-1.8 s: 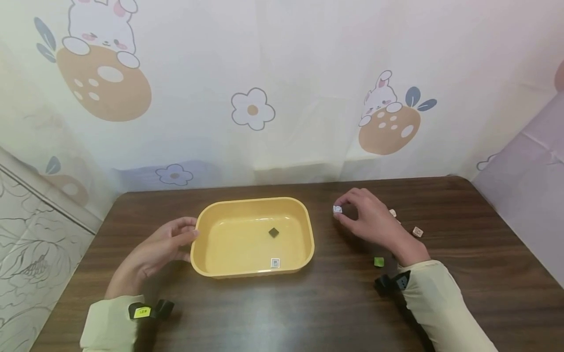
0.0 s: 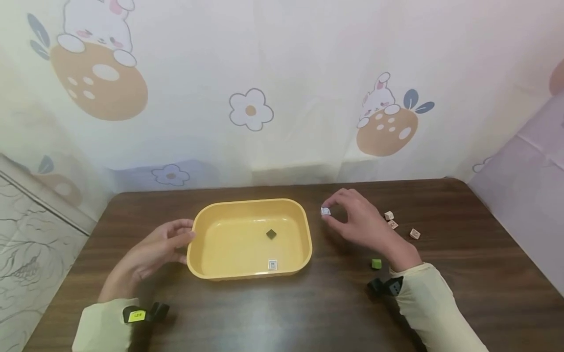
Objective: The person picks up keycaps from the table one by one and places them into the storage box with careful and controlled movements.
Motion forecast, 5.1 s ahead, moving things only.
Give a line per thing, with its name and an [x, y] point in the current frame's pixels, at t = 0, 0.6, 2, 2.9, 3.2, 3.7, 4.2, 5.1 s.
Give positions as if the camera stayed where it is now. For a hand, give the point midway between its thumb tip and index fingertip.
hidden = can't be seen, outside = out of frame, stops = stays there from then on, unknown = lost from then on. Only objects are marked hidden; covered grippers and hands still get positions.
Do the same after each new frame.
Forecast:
white keycap: [325, 211] [317, 209] [291, 211] [274, 217] [272, 218] [270, 221] [259, 265] [259, 265]
right hand: [332, 215] [324, 214] [296, 216] [281, 221] [279, 223] [276, 226] [277, 222] [284, 222]

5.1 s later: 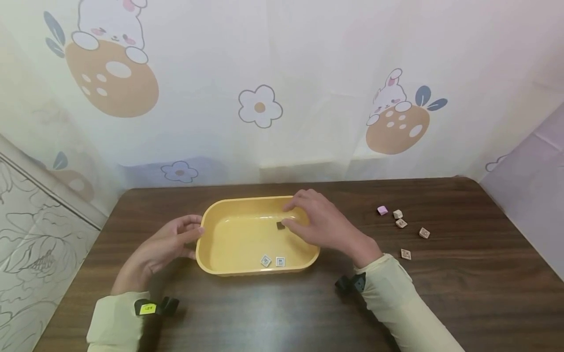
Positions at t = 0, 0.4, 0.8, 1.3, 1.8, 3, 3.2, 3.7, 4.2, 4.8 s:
right hand: [292, 219] [301, 220] [313, 218] [324, 220] [333, 221] [359, 235] [362, 239] [370, 243] [382, 250] [390, 263]

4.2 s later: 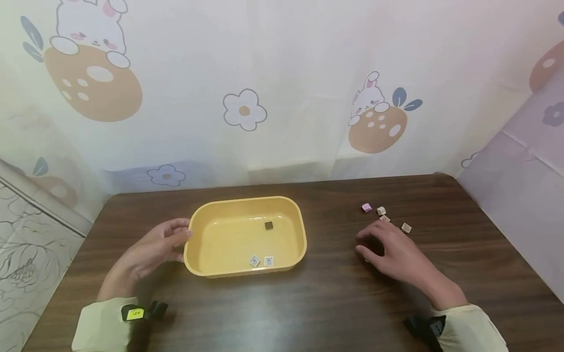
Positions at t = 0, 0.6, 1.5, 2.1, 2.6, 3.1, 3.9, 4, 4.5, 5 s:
green keycap: [369, 258] [369, 258] [370, 256] [369, 254] [367, 252] [360, 245] [348, 239] [347, 238] [339, 233] [324, 225]
right hand: [367, 245] [375, 258] [377, 260] [378, 259] [377, 257] [369, 250] [357, 245] [356, 244] [348, 240] [333, 231]

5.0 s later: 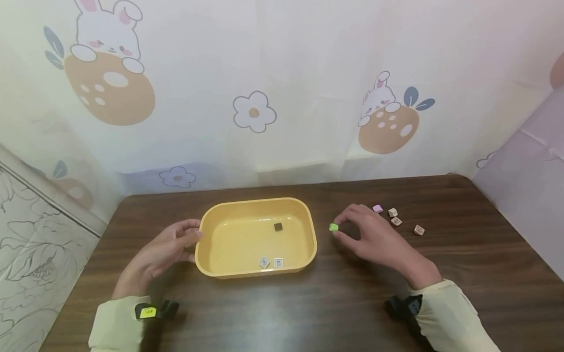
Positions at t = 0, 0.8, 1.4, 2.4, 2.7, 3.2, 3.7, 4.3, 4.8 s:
green keycap: [334, 227] [318, 220] [300, 219] [273, 228] [268, 235] [279, 232] [291, 229] stops
right hand: [344, 233] [328, 225] [309, 225] [283, 234] [277, 241] [274, 244] [282, 240] [287, 239] [298, 237]

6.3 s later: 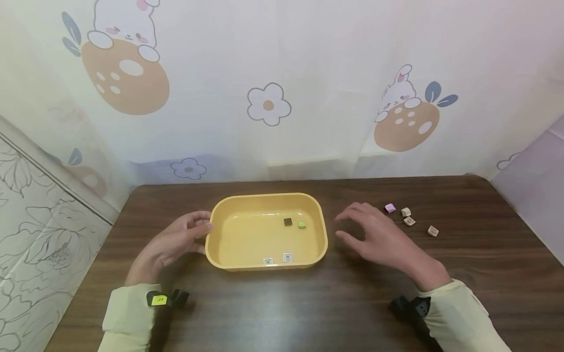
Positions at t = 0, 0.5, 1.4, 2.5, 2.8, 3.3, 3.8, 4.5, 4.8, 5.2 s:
beige patterned keycap: hidden hidden hidden hidden hidden [418, 255] [419, 255] [417, 250] [414, 248] [405, 242]
right hand: [346, 230] [365, 233] [389, 237] [419, 249] [423, 253] [425, 259] [428, 259] [426, 253] [421, 251] [413, 245]

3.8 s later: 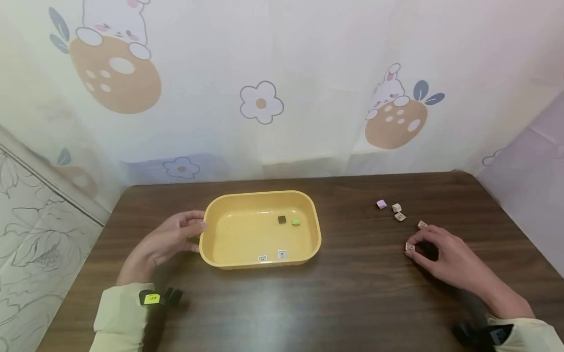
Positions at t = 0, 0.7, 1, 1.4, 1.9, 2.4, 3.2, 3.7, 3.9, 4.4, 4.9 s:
beige patterned keycap: [410, 248] [407, 244] [404, 242] [395, 236] [380, 230] [367, 227] [351, 225] [342, 222] [338, 220] [330, 217] [319, 214]
right hand: [418, 252] [416, 247] [411, 244] [403, 239] [387, 235] [375, 232] [358, 228] [348, 225] [344, 224] [335, 221] [325, 217]

